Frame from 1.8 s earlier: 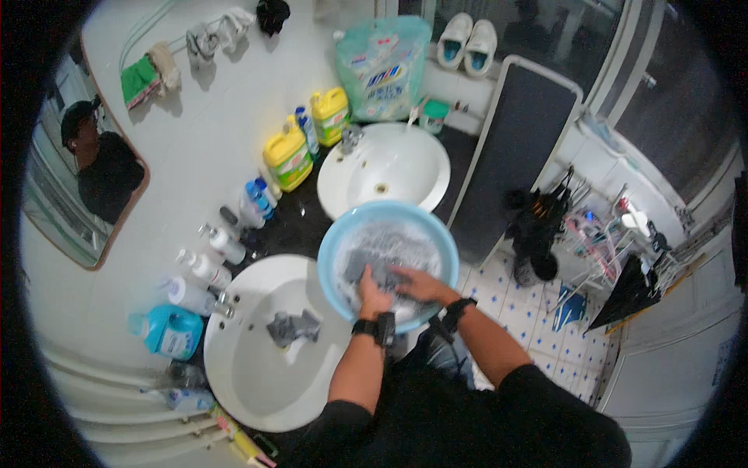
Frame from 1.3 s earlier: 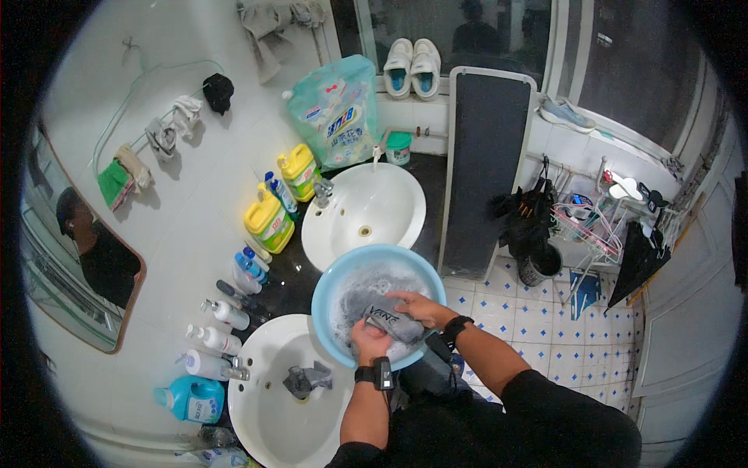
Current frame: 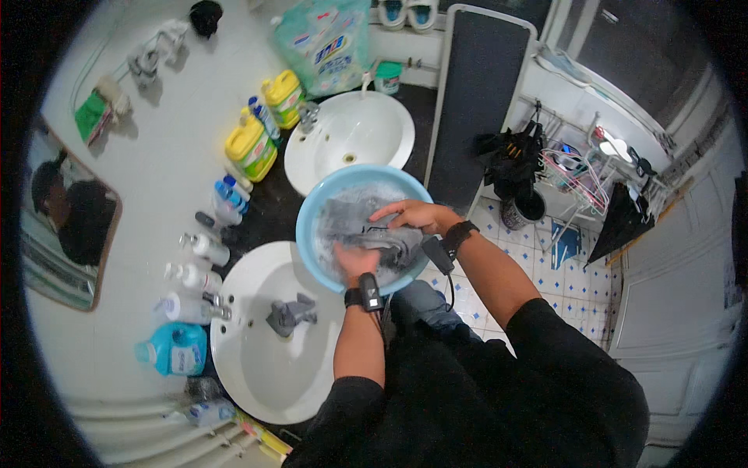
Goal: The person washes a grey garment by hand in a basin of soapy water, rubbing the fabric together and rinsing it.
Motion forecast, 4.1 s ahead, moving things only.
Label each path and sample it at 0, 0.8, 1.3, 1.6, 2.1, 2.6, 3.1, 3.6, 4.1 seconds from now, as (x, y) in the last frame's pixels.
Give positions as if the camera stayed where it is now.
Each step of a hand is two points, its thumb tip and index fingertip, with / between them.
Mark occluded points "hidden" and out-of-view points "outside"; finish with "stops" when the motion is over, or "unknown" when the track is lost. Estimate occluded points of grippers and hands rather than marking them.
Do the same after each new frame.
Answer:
grey sock with VANS lettering: (386, 242) (388, 242) (393, 251) (392, 250) (374, 236) (363, 232) (372, 229) (372, 240) (380, 253)
left hand: (341, 237)/(352, 225) (373, 231)/(387, 229) (365, 239)/(373, 241) (361, 233)/(370, 229) (336, 227)/(348, 218) (350, 221)/(361, 219) (363, 227)/(376, 224) (352, 228)/(364, 222) (347, 231)/(357, 224)
right hand: (391, 234)/(372, 226) (402, 241)/(391, 238) (396, 236)/(388, 234) (395, 234)/(387, 229) (394, 231)/(391, 227) (365, 231)/(376, 231) (367, 236)/(381, 231) (373, 238)/(380, 227) (378, 230)/(384, 233)

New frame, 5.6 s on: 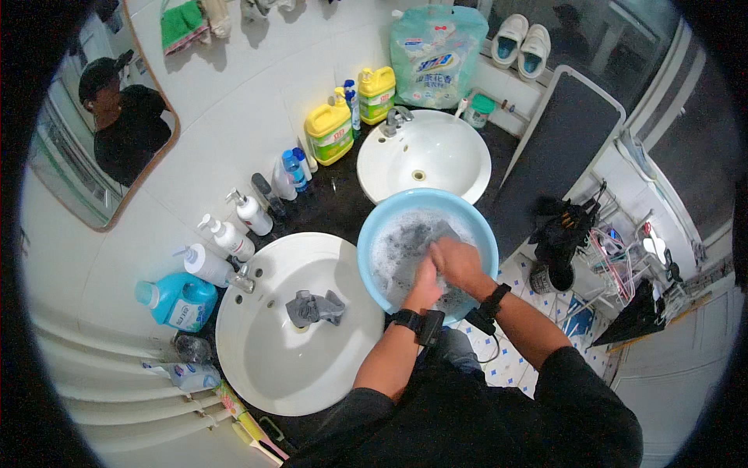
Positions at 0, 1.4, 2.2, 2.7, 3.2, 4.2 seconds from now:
left hand: (434, 245)/(447, 243) (420, 239)/(440, 237) (406, 244)/(422, 244) (421, 243)/(435, 239) (422, 239)/(444, 235) (436, 241)/(454, 239)
right hand: (446, 241)/(452, 244) (431, 242)/(440, 236) (441, 223)/(448, 227) (429, 245)/(438, 243) (446, 229)/(454, 228) (464, 232)/(471, 233)

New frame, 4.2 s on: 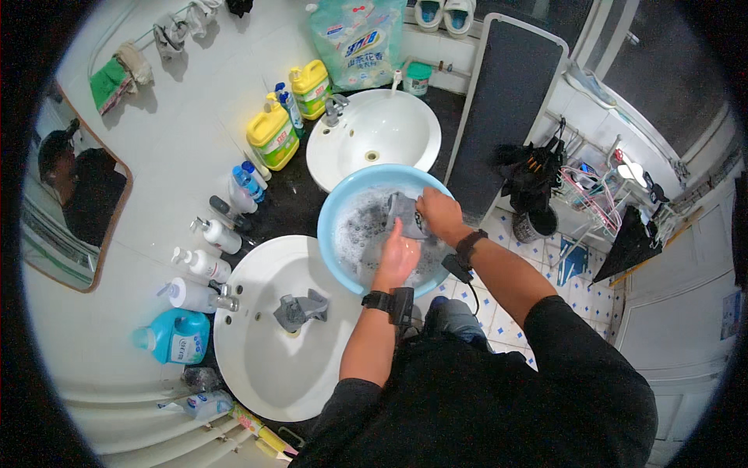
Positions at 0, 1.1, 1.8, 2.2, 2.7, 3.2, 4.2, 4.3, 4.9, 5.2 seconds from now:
grey sock with VANS lettering: (407, 216) (397, 228) (407, 237) (389, 226) (400, 232) (407, 238) (394, 230) (394, 233) (403, 230) (406, 235)
left hand: (391, 219)/(410, 213) (361, 229)/(378, 221) (364, 222)/(383, 208) (377, 228)/(391, 224) (380, 222)/(396, 217) (377, 222)/(383, 213) (389, 223)/(389, 215) (391, 223)/(392, 215) (388, 226)/(393, 216) (391, 229)/(396, 223)
right hand: (417, 203)/(426, 202) (386, 201)/(384, 208) (421, 228)/(420, 236) (378, 224)/(386, 225) (398, 208)/(403, 211) (420, 219)/(427, 224) (397, 201)/(404, 198) (396, 206)/(403, 203) (403, 199)/(410, 200) (400, 196)/(408, 196)

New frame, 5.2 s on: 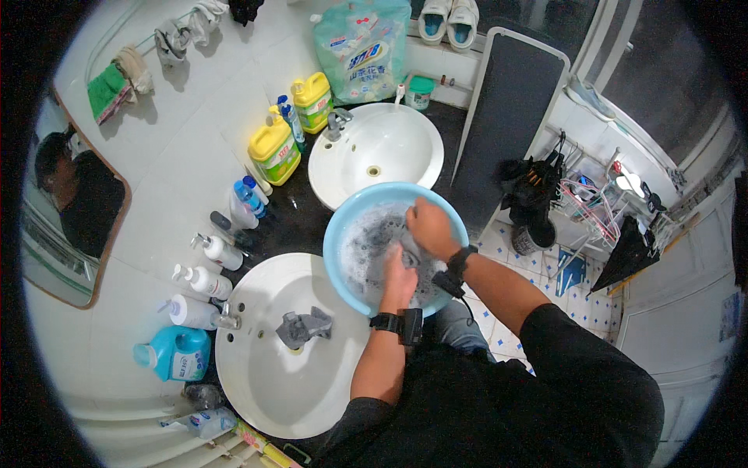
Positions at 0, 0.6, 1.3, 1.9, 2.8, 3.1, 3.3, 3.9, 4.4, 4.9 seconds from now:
grey sock with VANS lettering: (414, 252) (415, 240) (410, 243) (411, 254) (401, 261) (405, 251) (407, 260) (404, 260) (418, 245) (410, 252)
left hand: (399, 246)/(403, 239) (395, 242)/(402, 234) (392, 241)/(400, 233) (392, 237)/(400, 228) (392, 243)/(401, 236) (392, 242)/(399, 234) (394, 243)/(401, 235) (395, 242)/(404, 235) (375, 247)/(386, 237) (377, 251)/(385, 244)
right hand: (410, 213)/(417, 213) (412, 209)/(421, 213) (408, 214)/(416, 216) (406, 214)/(413, 215) (400, 228)/(409, 231) (403, 222)/(411, 224) (403, 224)/(410, 224) (403, 237)/(410, 232) (436, 232)/(446, 234) (429, 246)/(440, 244)

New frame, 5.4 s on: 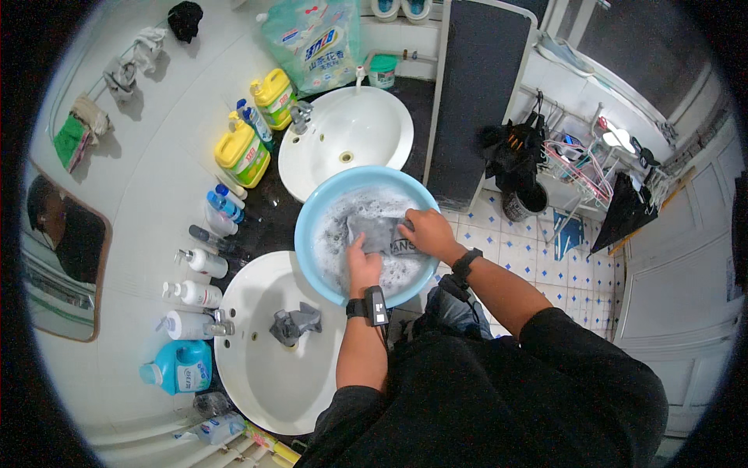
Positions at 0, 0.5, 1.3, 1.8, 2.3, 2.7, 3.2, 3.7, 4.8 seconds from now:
grey sock with VANS lettering: (385, 235) (380, 235) (377, 234) (387, 237) (394, 244) (391, 246) (394, 238) (391, 240) (386, 264)
left hand: (367, 239)/(367, 229) (366, 240)/(366, 235) (352, 238)/(346, 235) (378, 204)/(359, 178) (426, 181)/(418, 143) (392, 200)/(376, 169) (374, 244)/(364, 230) (379, 256)/(368, 232) (376, 284)/(365, 275)
right hand: (402, 229)/(412, 224) (397, 229)/(407, 223) (396, 229)/(406, 223) (395, 228)/(404, 223) (395, 226)/(403, 220) (386, 223)/(387, 211) (618, 293)/(588, 265) (421, 224)/(411, 214) (385, 237)/(377, 236)

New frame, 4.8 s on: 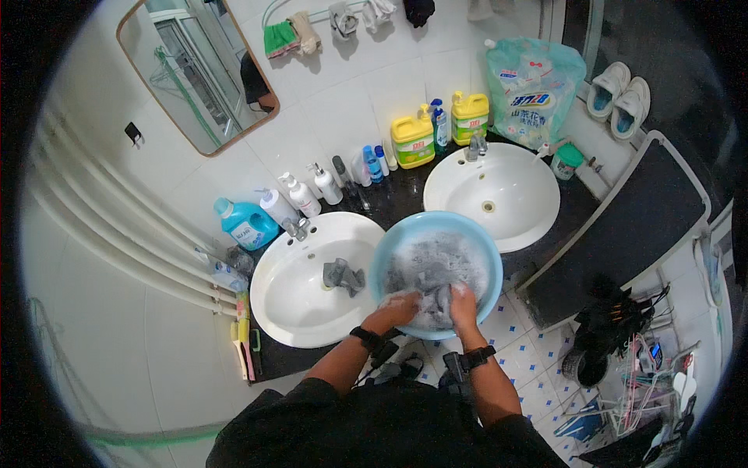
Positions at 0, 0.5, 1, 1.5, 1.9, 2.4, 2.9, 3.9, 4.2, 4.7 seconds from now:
grey sock with VANS lettering: (436, 304) (440, 300) (441, 291) (436, 304) (429, 298) (426, 303) (443, 281) (428, 284) (430, 286) (415, 276)
left hand: (416, 309)/(418, 297) (430, 321)/(434, 307) (439, 319)/(444, 308) (433, 293)/(428, 285) (417, 277)/(426, 276) (430, 291)/(434, 285) (441, 304)/(438, 277) (419, 271)/(423, 270) (423, 273)/(428, 275) (419, 276)/(427, 278)
right hand: (452, 288)/(450, 282) (453, 283)/(453, 276) (447, 303)/(457, 295) (440, 289)/(439, 293) (439, 283)/(435, 288) (434, 285)/(436, 283) (455, 281)/(447, 272) (429, 288)/(436, 289) (438, 289)/(444, 287) (422, 297)/(425, 285)

